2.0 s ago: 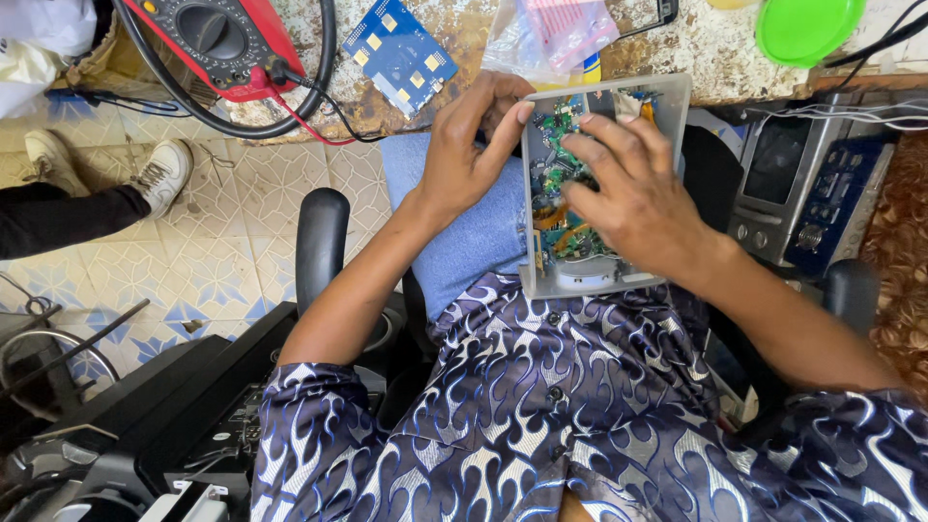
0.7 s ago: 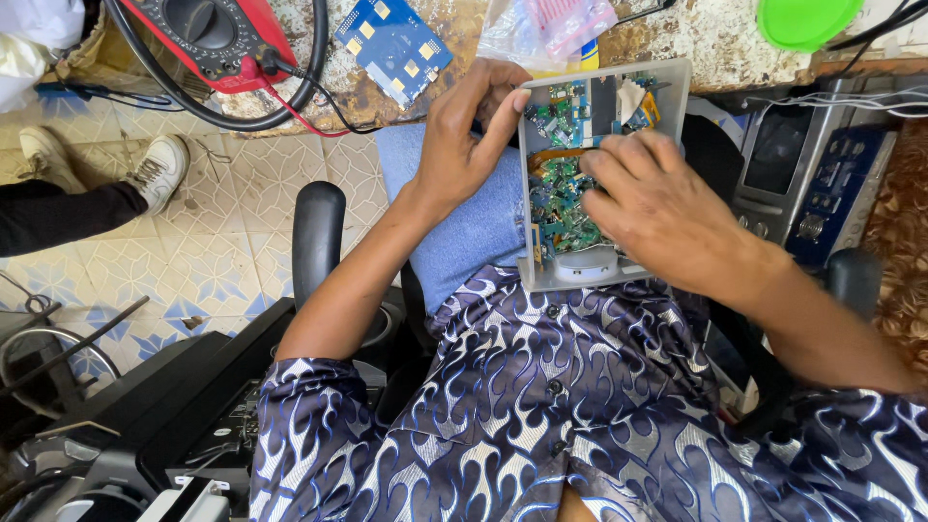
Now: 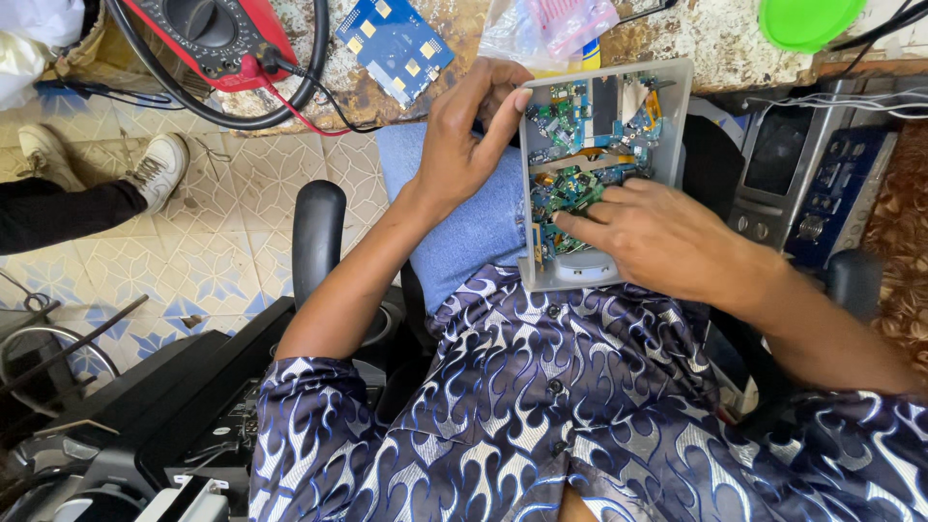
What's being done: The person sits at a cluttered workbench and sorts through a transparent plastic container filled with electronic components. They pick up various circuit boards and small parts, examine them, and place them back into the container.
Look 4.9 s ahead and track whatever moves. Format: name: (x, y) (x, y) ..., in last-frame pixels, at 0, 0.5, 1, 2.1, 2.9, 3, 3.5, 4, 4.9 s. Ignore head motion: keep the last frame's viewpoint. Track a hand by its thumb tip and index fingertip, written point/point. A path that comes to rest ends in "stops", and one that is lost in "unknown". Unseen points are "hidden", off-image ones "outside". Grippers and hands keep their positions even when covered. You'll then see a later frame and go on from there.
narrow green circuit board: hidden hidden (582, 193) (651, 117) (667, 114) (662, 110) (680, 93) (684, 98) hidden
left hand: (525, 96)/(529, 89) (525, 95)/(527, 92) (524, 97)/(532, 92) (569, 157)/(560, 170) (575, 143)/(589, 98) (576, 144)/(589, 99) (574, 144)/(583, 98) (514, 130)/(494, 66) (535, 144)/(528, 91)
right hand: (612, 245)/(558, 218) (611, 245)/(600, 246) (602, 199)/(598, 182) (661, 127)/(651, 116) (682, 121)/(665, 124) (672, 116)/(669, 102) (682, 104)/(683, 68) (684, 115)/(679, 77) (541, 251)/(552, 234)

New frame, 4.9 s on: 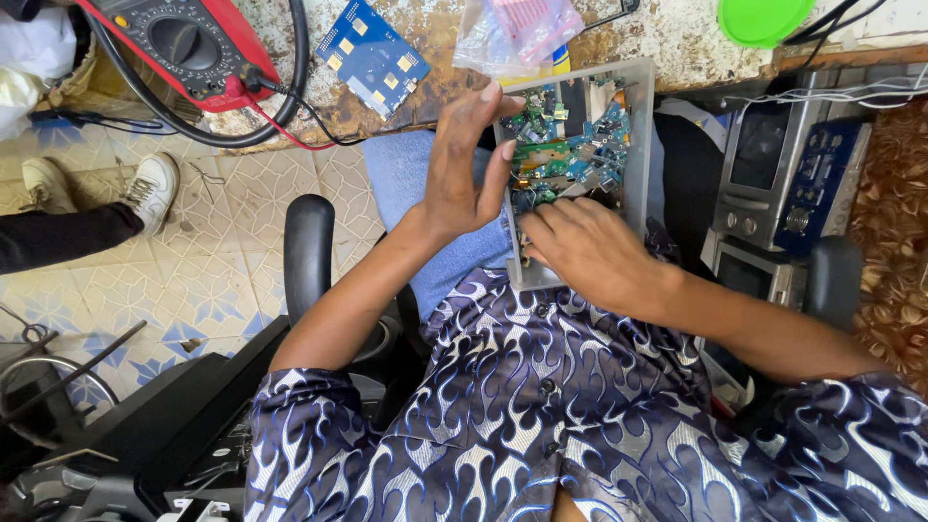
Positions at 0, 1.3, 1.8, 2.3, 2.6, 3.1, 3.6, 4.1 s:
transparent plastic container of circuit boards: (576, 174) (582, 176) (575, 173) (548, 176) (547, 175) (540, 209) stops
long blue circuit board: hidden hidden hidden hidden hidden hidden (591, 160) (615, 156)
left hand: (507, 146)/(494, 95) (518, 136)/(539, 86) (520, 155)/(542, 147) (497, 167)/(494, 166) (483, 155)/(495, 147) (545, 253)/(563, 200) (552, 217)/(562, 171) (559, 230)/(569, 191)
right hand: (525, 252)/(534, 234) (542, 239)/(534, 194) (545, 232)/(528, 207) (532, 244)/(502, 228) (533, 233)/(514, 221) (577, 175)/(566, 145) (569, 166)/(594, 144) (600, 172)/(611, 143)

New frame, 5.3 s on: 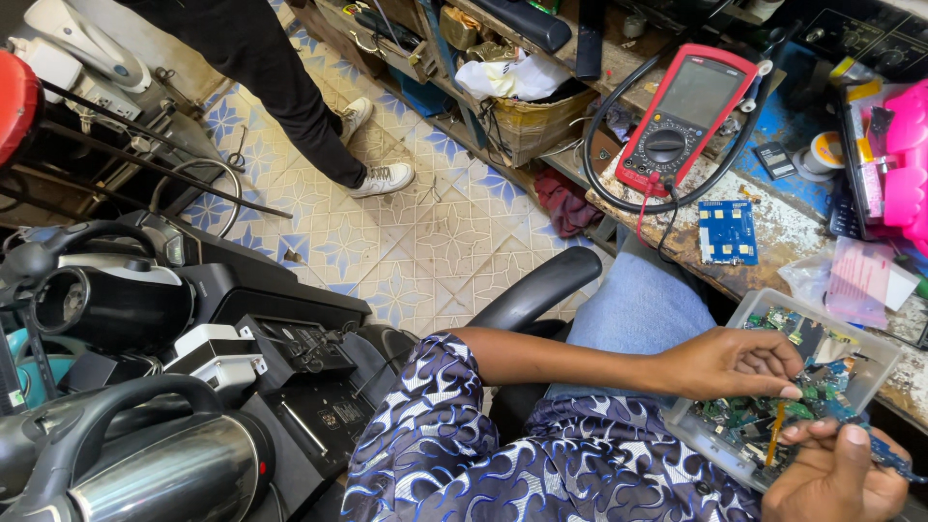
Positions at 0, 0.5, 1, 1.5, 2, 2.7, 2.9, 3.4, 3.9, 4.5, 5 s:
long blue circuit board: (873, 447) (862, 443) (860, 440) (861, 438) (861, 436) (860, 435) (862, 436) (849, 426) (853, 442) (849, 440) (864, 459)
left hand: (789, 396)/(797, 378) (784, 390)/(792, 369) (784, 391)/(794, 368) (782, 387)/(795, 364) (782, 383)/(800, 360) (775, 370)/(795, 373) (775, 371)/(805, 375) (778, 384)/(814, 380) (805, 387)/(803, 385) (803, 389)/(797, 389) (804, 411)/(832, 395)
right hand: (859, 426)/(845, 432) (852, 432)/(863, 431) (840, 426)/(854, 424) (838, 422)/(855, 411) (840, 420)/(851, 411) (834, 414)/(848, 416) (842, 419)/(846, 412) (835, 417)/(838, 399) (823, 415)/(825, 403) (821, 417)/(825, 406) (832, 433)/(836, 415)

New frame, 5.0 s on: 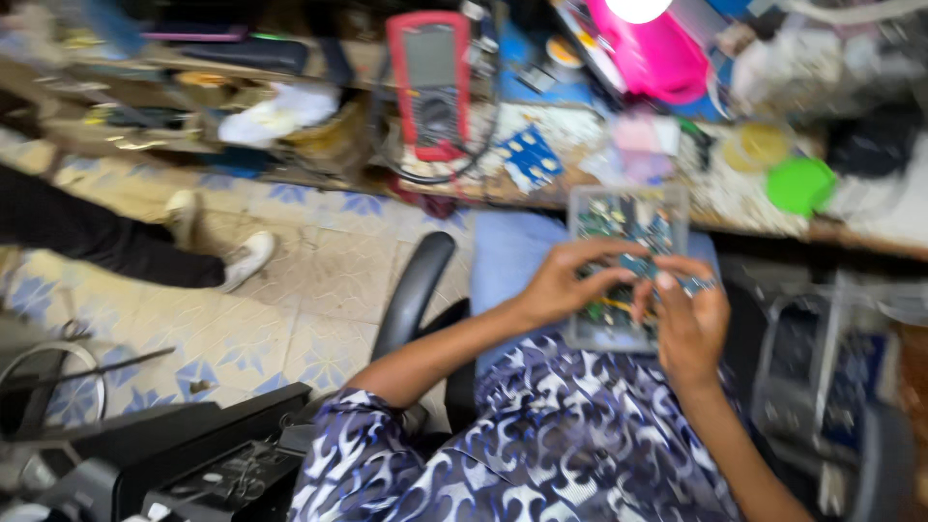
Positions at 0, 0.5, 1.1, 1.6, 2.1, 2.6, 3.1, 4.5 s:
long blue circuit board: (692, 284) (695, 278) (684, 276) (675, 274) (673, 269) (705, 273) (731, 272) hidden
small teal circuit board: (638, 265) (639, 260) (639, 260) (634, 243) (627, 230) (605, 214) hidden hidden
left hand: (632, 276)/(644, 251) (636, 271)/(645, 247) (633, 269)/(641, 243) (625, 256)/(628, 228) (620, 245)/(615, 218) (604, 226)/(596, 204) (610, 206)/(643, 190) (639, 267)/(641, 260)
right hand: (662, 278)/(660, 261) (669, 273)/(662, 249) (665, 272)/(652, 256) (726, 262)/(651, 231) (740, 263)/(651, 225) (755, 267)/(683, 234) (766, 252)/(711, 248) (656, 257)/(649, 244)

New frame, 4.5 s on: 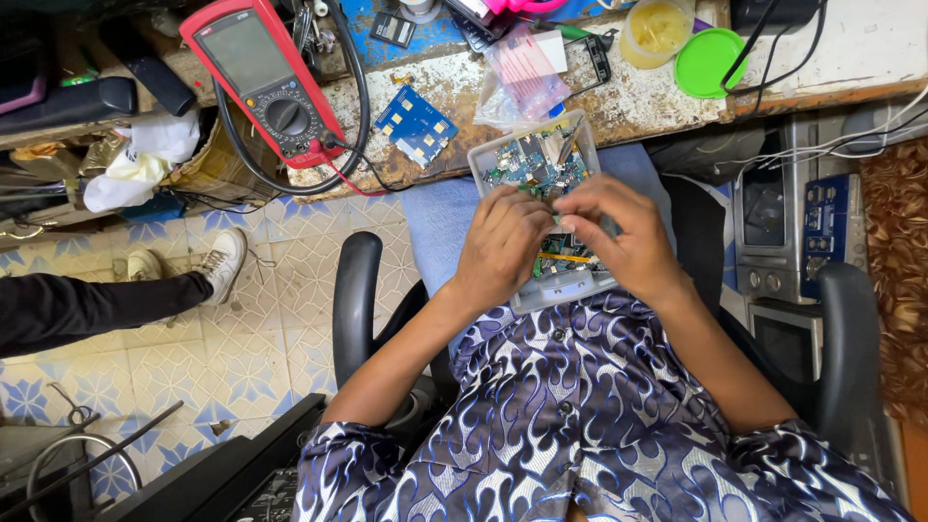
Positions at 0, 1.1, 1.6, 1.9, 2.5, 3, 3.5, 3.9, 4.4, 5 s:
small green circuit board with white label: (561, 219) (548, 241) (564, 213) (580, 179) hidden hidden hidden hidden hidden hidden
left hand: (555, 228)/(556, 220) (542, 245)/(533, 227) (544, 232)/(536, 198) (583, 272)/(575, 243) (574, 239)/(556, 226) (558, 193)/(542, 190) (552, 188)/(536, 187) (555, 207)/(539, 182) (559, 213)/(540, 168) (558, 211)/(540, 168)
right hand: (566, 215)/(556, 204) (562, 253)/(573, 242) (579, 225)/(589, 214) (579, 192)/(582, 173) (638, 183)/(627, 179) (640, 210)/(630, 200) (542, 307)/(536, 270) (516, 296)/(509, 264) (544, 279)/(536, 255) (553, 281)/(574, 237)

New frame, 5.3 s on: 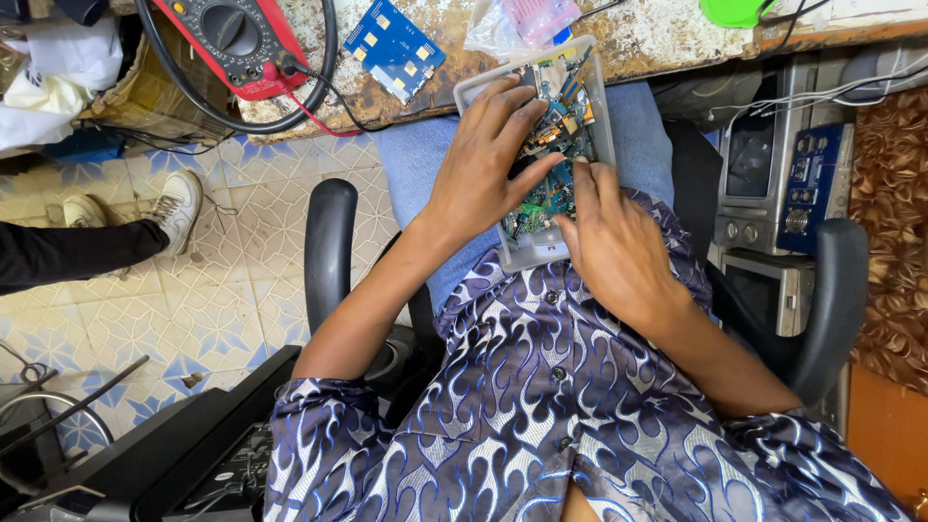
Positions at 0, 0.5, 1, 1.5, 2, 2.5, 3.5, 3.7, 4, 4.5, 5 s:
tiny green board with metal connector: hidden hidden hidden hidden hidden (577, 204) (640, 254) (643, 256) (639, 258) (653, 261) (657, 272)
right hand: (556, 221)/(578, 161) (557, 238)/(564, 198) (577, 215)/(575, 174) (579, 222)/(578, 181) (579, 206)/(593, 184) (567, 211)/(589, 207) (636, 270)/(641, 253) (641, 270)/(647, 254) (633, 271)/(643, 252) (652, 270)/(664, 258) (662, 265)/(676, 276)

